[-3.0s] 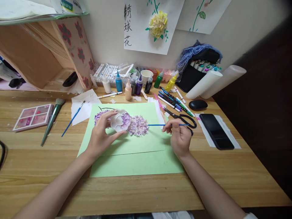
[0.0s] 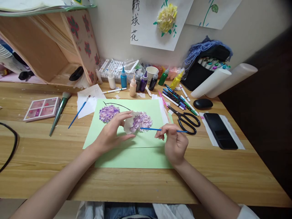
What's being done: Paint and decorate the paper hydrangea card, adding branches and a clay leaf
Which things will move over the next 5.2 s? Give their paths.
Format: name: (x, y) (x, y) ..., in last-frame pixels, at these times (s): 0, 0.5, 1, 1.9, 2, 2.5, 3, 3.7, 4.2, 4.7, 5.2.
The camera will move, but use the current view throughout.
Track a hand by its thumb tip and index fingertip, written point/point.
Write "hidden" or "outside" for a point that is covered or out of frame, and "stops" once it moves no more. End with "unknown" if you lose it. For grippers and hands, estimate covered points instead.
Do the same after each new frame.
white flower-shaped paint palette: (132, 123) (131, 121) (131, 122) (122, 114) (122, 113) (122, 113) (122, 113) (122, 113) (122, 113) (131, 121) (131, 123)
thin blue paintbrush: (162, 130) (166, 126) (165, 132) (178, 123) (174, 127) (169, 137) (166, 138) (169, 138) (172, 136) (167, 130) (161, 137)
left hand: (133, 135)/(133, 116) (134, 134)/(128, 112) (134, 135)/(128, 112) (128, 122)/(118, 104) (128, 122)/(118, 104) (128, 123)/(118, 105) (128, 123)/(119, 105) (128, 122)/(119, 105) (128, 122)/(119, 105) (134, 134)/(131, 113) (135, 136)/(133, 116)
right hand: (172, 128)/(161, 136) (180, 123)/(167, 130) (177, 132)/(163, 138) (194, 117)/(180, 126) (188, 122)/(174, 131) (175, 138)/(165, 142) (173, 142)/(163, 146) (177, 139)/(167, 145) (181, 138)/(168, 142) (183, 136)/(166, 136) (172, 141)/(159, 144)

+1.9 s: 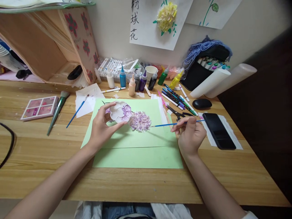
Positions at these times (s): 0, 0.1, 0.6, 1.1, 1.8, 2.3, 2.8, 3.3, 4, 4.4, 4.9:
white flower-shaped paint palette: (120, 113) (120, 113) (121, 113) (121, 113) (120, 113) (121, 113) (129, 121) (129, 123) (123, 114) (124, 115) (127, 117)
thin blue paintbrush: (176, 123) (173, 127) (168, 137) (164, 138) (167, 138) (171, 136) (165, 130) (159, 137) (176, 129) (175, 130) (180, 128)
left hand: (126, 121)/(117, 104) (126, 122)/(117, 103) (126, 123)/(117, 105) (127, 123)/(118, 104) (127, 122)/(118, 104) (127, 122)/(117, 104) (133, 134)/(129, 113) (133, 136)/(131, 116) (128, 126)/(122, 108) (128, 126)/(123, 109) (131, 129)/(126, 111)
right hand: (193, 117)/(178, 126) (187, 122)/(172, 132) (174, 138)/(164, 142) (171, 142)/(161, 146) (175, 139)/(165, 145) (179, 138)/(166, 142) (181, 136)/(165, 136) (170, 141)/(157, 144) (188, 127)/(176, 137) (184, 130)/(173, 138) (199, 133)/(180, 136)

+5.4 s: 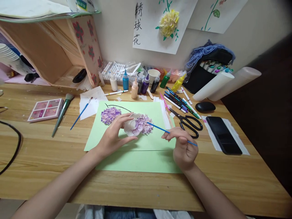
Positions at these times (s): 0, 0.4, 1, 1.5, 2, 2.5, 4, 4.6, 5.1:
white flower-shaped paint palette: (134, 125) (133, 124) (134, 125) (129, 120) (127, 118) (126, 117) (112, 109) (112, 108) (130, 124)
thin blue paintbrush: (170, 133) (169, 129) (168, 124) (179, 120) (169, 121) (165, 122) (150, 100) (152, 99) (191, 118)
left hand: (136, 137)/(134, 119) (136, 136)/(133, 117) (136, 136)/(132, 116) (133, 131)/(127, 112) (131, 128)/(123, 110) (131, 127)/(123, 109) (119, 116)/(108, 102) (119, 115)/(107, 101) (132, 136)/(127, 116)
right hand: (181, 138)/(168, 140) (180, 131)/(167, 136) (183, 121)/(172, 128) (201, 117)/(185, 123) (179, 120)/(167, 124) (172, 125)/(162, 127) (156, 92)/(153, 103) (156, 92)/(154, 103) (206, 115)/(191, 119)

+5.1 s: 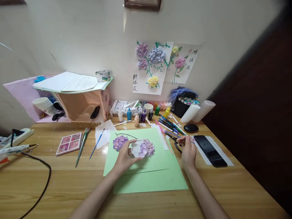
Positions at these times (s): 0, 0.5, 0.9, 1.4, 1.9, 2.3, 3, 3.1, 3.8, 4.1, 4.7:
white flower-shaped paint palette: (139, 149) (140, 150) (140, 149) (138, 147) (139, 147) (139, 148) (140, 149) (140, 149) (140, 151) (136, 144) (132, 141)
thin blue paintbrush: (180, 141) (162, 153) (165, 155) (166, 151) (164, 152) (162, 154) (161, 155) (163, 155) (162, 158) (176, 142) (166, 151)
left hand: (141, 159)/(136, 143) (142, 158)/(139, 144) (141, 156)/(139, 144) (141, 154)/(136, 141) (141, 155)/(137, 142) (142, 156)/(138, 143) (143, 157)/(138, 143) (143, 158)/(139, 143) (142, 158)/(140, 144) (137, 152)/(133, 139) (135, 147)/(128, 136)
right hand: (187, 138)/(181, 141) (173, 152)/(166, 158) (171, 157)/(166, 162) (177, 151)/(169, 157) (173, 153)/(166, 159) (172, 153)/(165, 159) (171, 153)/(165, 161) (174, 153)/(166, 160) (172, 155)/(165, 163) (191, 143)/(183, 148) (173, 146)/(168, 154)

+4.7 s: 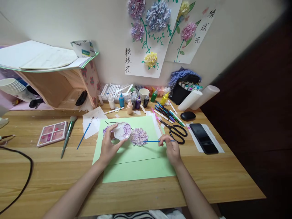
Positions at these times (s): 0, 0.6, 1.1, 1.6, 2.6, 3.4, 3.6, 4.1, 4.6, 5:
white flower-shaped paint palette: (122, 131) (122, 131) (127, 137) (129, 137) (127, 135) (83, 124) stops
thin blue paintbrush: (159, 141) (158, 141) (156, 140) (150, 142) (159, 138) (159, 133) (163, 135) (158, 135) (157, 135) (158, 132)
left hand: (126, 138)/(118, 126) (125, 138)/(118, 126) (130, 144)/(124, 130) (130, 145)/(126, 131) (127, 145)/(124, 130) (88, 125)/(76, 121) (84, 122)/(75, 119) (130, 154)/(131, 160) (124, 148)/(126, 154) (123, 146)/(125, 152)
right hand: (167, 137)/(161, 145) (166, 137)/(161, 145) (166, 143)/(158, 146) (159, 144)/(153, 149) (169, 137)/(164, 143) (167, 134)/(164, 136) (170, 135)/(163, 138) (163, 137)/(157, 141) (163, 136)/(157, 141) (167, 131)/(160, 137)

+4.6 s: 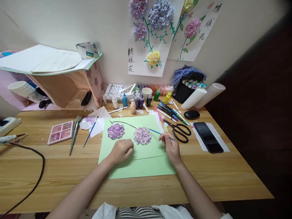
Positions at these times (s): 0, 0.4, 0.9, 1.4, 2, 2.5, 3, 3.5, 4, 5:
thin blue paintbrush: (161, 134) (162, 131) (161, 129) (162, 130) (162, 128) (163, 129) (162, 132) (157, 137) (160, 132) (92, 129)
left hand: (129, 146)/(131, 152) (127, 144)/(129, 150) (127, 144)/(129, 149) (127, 144)/(129, 150) (127, 144)/(129, 149) (128, 144)/(129, 149) (128, 145)/(130, 149) (127, 144)/(129, 149) (99, 129)/(102, 130) (85, 137)/(86, 143)
right hand: (166, 135)/(160, 140) (170, 130)/(164, 135) (169, 128)/(163, 133) (169, 129)/(163, 134) (170, 127)/(163, 133) (174, 128)/(167, 133) (172, 130)/(164, 136) (165, 138)/(158, 143) (162, 143)/(155, 139) (110, 147)/(109, 137)

